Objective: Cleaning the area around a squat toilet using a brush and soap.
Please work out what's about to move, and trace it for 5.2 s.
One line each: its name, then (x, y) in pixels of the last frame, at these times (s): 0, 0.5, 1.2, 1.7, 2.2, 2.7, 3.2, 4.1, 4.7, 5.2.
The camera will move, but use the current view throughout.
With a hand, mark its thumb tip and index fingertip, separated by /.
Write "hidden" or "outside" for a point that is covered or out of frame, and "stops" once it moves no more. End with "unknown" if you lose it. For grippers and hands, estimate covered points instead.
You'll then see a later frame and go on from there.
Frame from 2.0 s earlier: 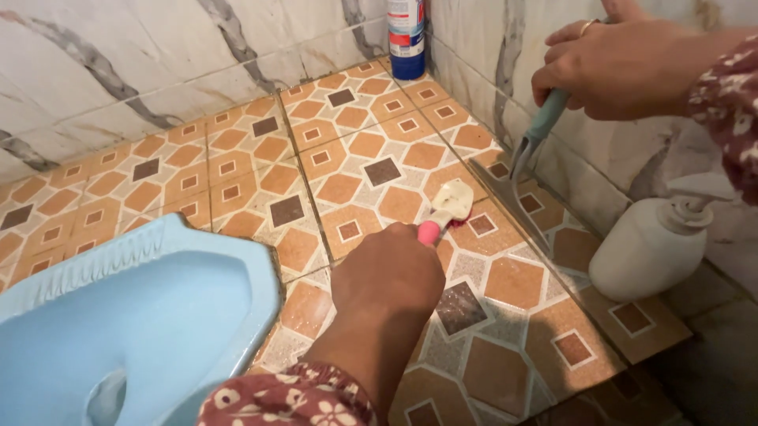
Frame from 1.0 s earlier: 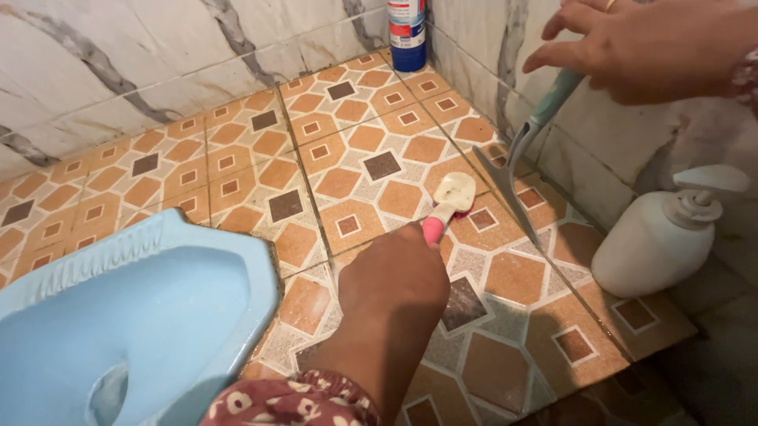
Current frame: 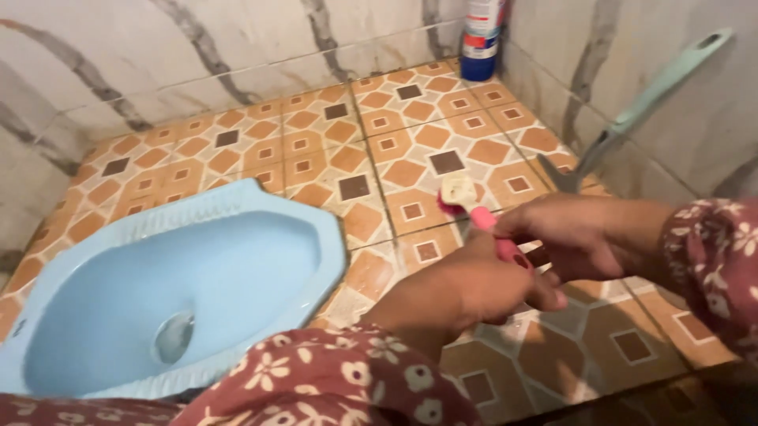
white and pink scrub brush: (477, 214) (465, 190) (484, 153) (370, 175) (401, 148) (393, 148) (400, 142) (400, 136) (398, 129) (399, 136)
left hand: (556, 291)/(531, 265) (402, 268)/(368, 212) (404, 264)/(371, 218) (382, 271)/(364, 226) (372, 277)/(346, 231) (379, 266)/(348, 226) (384, 252)/(349, 205) (359, 246)/(343, 183) (376, 250)/(361, 184) (378, 251)/(362, 190)
right hand: (497, 229)/(501, 246) (487, 210)/(496, 199) (502, 159)/(520, 172) (390, 183)/(397, 185) (417, 150)/(439, 162) (408, 146)/(428, 152) (412, 140)/(431, 145) (417, 145)/(426, 140) (409, 136)/(421, 134) (405, 139)/(418, 138)

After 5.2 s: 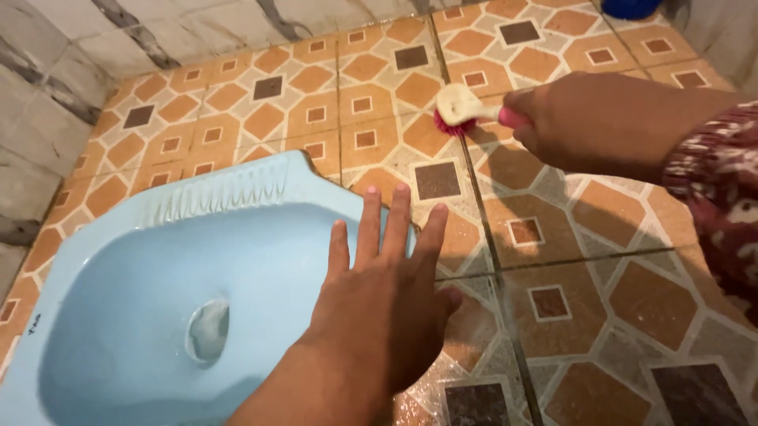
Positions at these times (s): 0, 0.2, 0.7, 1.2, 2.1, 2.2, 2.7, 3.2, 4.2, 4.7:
white and pink scrub brush: (488, 112) (479, 93) (476, 115) (463, 108) (446, 117) (425, 125) (478, 101) (408, 136) (445, 162) (492, 218)
left hand: (458, 296)/(437, 202) (458, 302)/(438, 205) (456, 282)/(436, 189) (453, 251)/(431, 169) (443, 283)/(422, 191) (444, 280)/(424, 191) (436, 281)/(415, 198) (399, 283)/(400, 207) (394, 283)/(396, 205) (440, 307)/(407, 221)
right hand: (502, 120)/(515, 115) (489, 92)/(508, 101) (491, 123)/(498, 113) (488, 125)/(496, 111) (463, 130)/(473, 123) (452, 141)/(451, 131) (487, 106)/(508, 110) (432, 143)/(435, 133) (487, 190)/(476, 154) (527, 251)/(517, 210)

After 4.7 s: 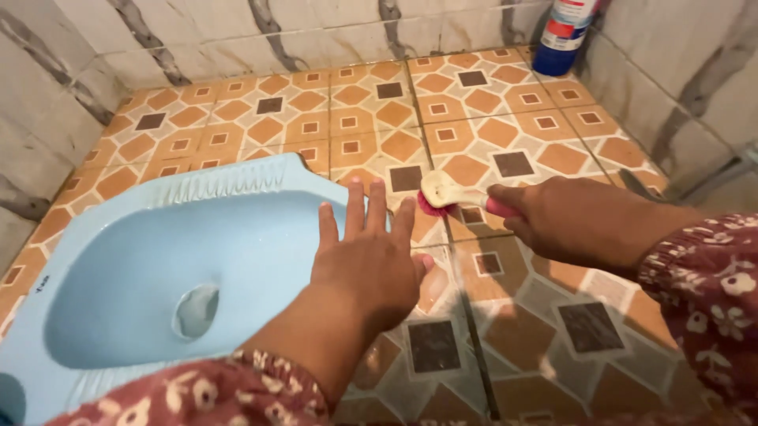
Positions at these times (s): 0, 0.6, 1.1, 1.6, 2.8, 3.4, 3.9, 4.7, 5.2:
white and pink scrub brush: (474, 198) (508, 244) (507, 270) (506, 250) (527, 242) (503, 241) (495, 254) (535, 247) (493, 261)
left hand: (430, 254)/(409, 193) (449, 312)/(433, 234) (457, 333)/(452, 246) (452, 303)/(430, 214) (459, 295)/(435, 211) (443, 314)/(417, 230) (449, 317)/(422, 233) (446, 322)/(424, 237) (445, 325)/(423, 239)
right hand: (497, 221)/(493, 195) (525, 251)/(539, 249) (535, 292)/(532, 264) (534, 262)/(544, 251) (548, 253)/(562, 252) (526, 257)/(533, 236) (517, 265)/(524, 251) (557, 260)/(577, 263) (514, 277)/(536, 272)

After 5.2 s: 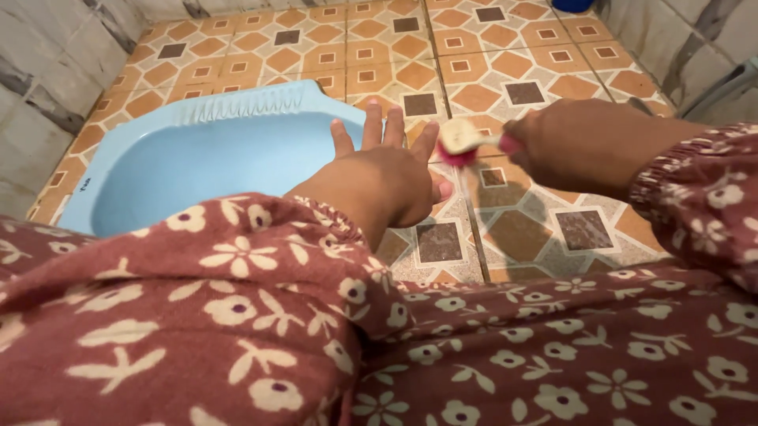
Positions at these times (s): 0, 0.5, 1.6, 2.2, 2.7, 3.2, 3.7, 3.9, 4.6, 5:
white and pink scrub brush: (489, 141) (516, 144) (502, 141) (508, 142) (505, 151) (545, 144) (530, 135) (530, 136) (506, 133) (467, 123)
left hand: (447, 183)/(429, 118) (448, 186)/(430, 123) (456, 187)/(437, 125) (464, 186)/(443, 124) (469, 186)/(446, 123) (464, 183)/(441, 124) (463, 177)/(440, 122) (458, 178)/(435, 126) (459, 183)/(436, 126) (450, 178)/(424, 117)
right hand: (507, 148)/(526, 152) (530, 143)/(548, 156) (522, 151)/(530, 152) (527, 144)/(551, 154) (525, 158)/(531, 154) (572, 151)/(600, 154) (552, 135)/(578, 141) (551, 134)/(590, 150) (524, 138)/(542, 150) (491, 149)/(492, 113)

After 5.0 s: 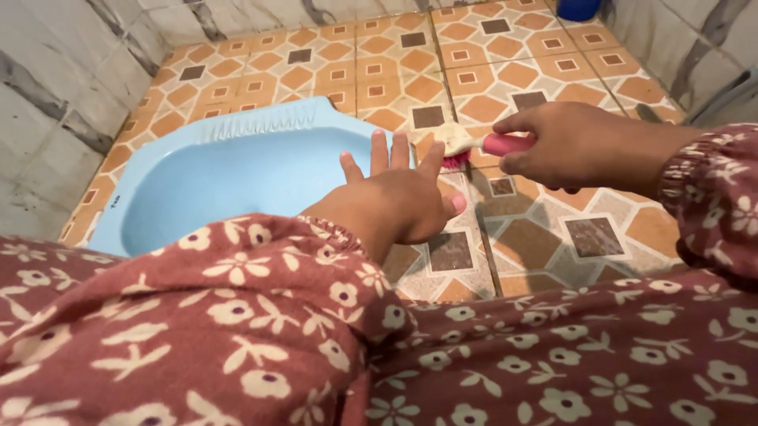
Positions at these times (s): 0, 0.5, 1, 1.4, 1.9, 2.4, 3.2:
white and pink scrub brush: (477, 142) (471, 144) (447, 115) (428, 112) (420, 111) (401, 113) (368, 129)
left hand: (462, 197)/(435, 137) (440, 188)/(414, 127) (418, 177)/(391, 119) (402, 165)/(368, 113) (392, 171)/(355, 113) (363, 156)/(321, 101) (333, 177)/(309, 115)
right hand: (501, 168)/(501, 131) (487, 166)/(492, 147) (471, 136)/(473, 122) (461, 132)/(457, 113) (449, 132)/(448, 125) (427, 131)/(432, 127) (405, 156)/(395, 131)

